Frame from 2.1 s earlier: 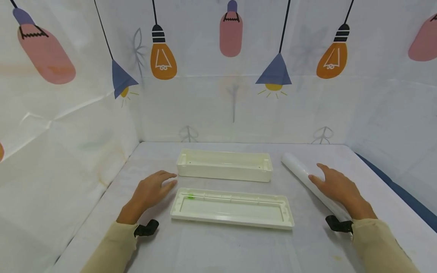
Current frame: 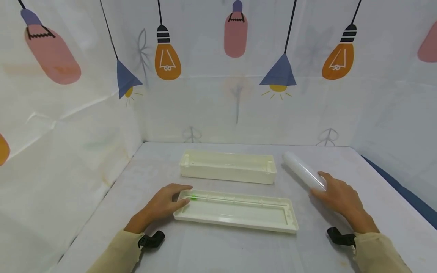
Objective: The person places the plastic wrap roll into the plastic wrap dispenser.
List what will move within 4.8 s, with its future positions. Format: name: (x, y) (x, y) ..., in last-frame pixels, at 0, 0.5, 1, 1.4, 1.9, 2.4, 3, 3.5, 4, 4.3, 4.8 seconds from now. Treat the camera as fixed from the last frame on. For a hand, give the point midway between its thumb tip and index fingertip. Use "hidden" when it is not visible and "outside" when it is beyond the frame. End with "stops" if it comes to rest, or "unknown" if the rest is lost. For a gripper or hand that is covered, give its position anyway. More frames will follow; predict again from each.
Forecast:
plastic wrap roll: (315, 180) (315, 177) (312, 173) (309, 166) (300, 159) (288, 154) (278, 154) (270, 153) (260, 152) (254, 152) (246, 154)
right hand: (321, 185) (318, 178) (313, 174) (309, 167) (298, 157) (287, 153) (273, 151) (263, 150) (252, 150) (246, 152) (237, 155)

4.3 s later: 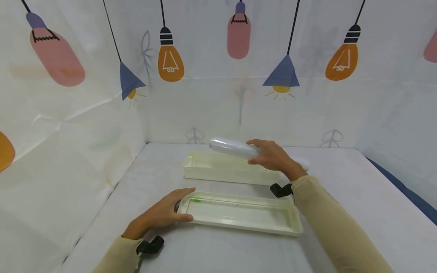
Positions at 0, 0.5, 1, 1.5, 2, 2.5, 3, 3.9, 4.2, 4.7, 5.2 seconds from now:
plastic wrap roll: (258, 154) (250, 156) (244, 158) (240, 158) (236, 158) (233, 160) (232, 162) stops
right hand: (249, 154) (241, 156) (235, 158) (230, 159) (226, 159) (224, 160) (224, 161) (224, 162) (224, 162) (223, 162) (225, 155)

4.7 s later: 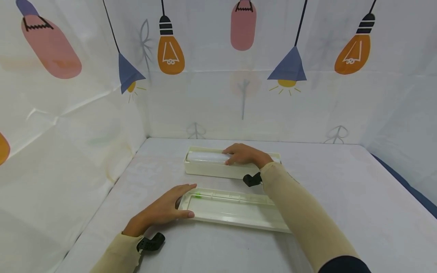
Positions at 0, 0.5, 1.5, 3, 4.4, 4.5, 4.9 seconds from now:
cream dispenser lid: (241, 209) (241, 209) (241, 209) (239, 210) (238, 201) (238, 200) (238, 191)
right hand: (224, 158) (227, 152) (268, 147) (294, 195) (294, 193) (294, 191) (297, 181)

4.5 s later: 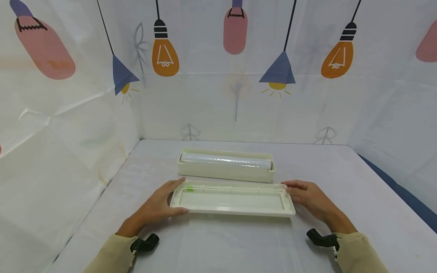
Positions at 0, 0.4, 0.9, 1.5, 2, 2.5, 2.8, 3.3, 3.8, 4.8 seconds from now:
cream dispenser lid: (232, 199) (231, 190) (234, 177) (236, 168) (234, 161) (230, 151) (231, 148) (230, 146) (229, 149) (227, 154)
left hand: (185, 196) (183, 187) (181, 172) (184, 162) (184, 152) (178, 142) (180, 142) (178, 142) (180, 148) (181, 156)
right hand: (286, 188) (288, 179) (290, 164) (293, 151) (292, 149) (288, 144) (290, 143) (287, 144) (280, 153) (272, 163)

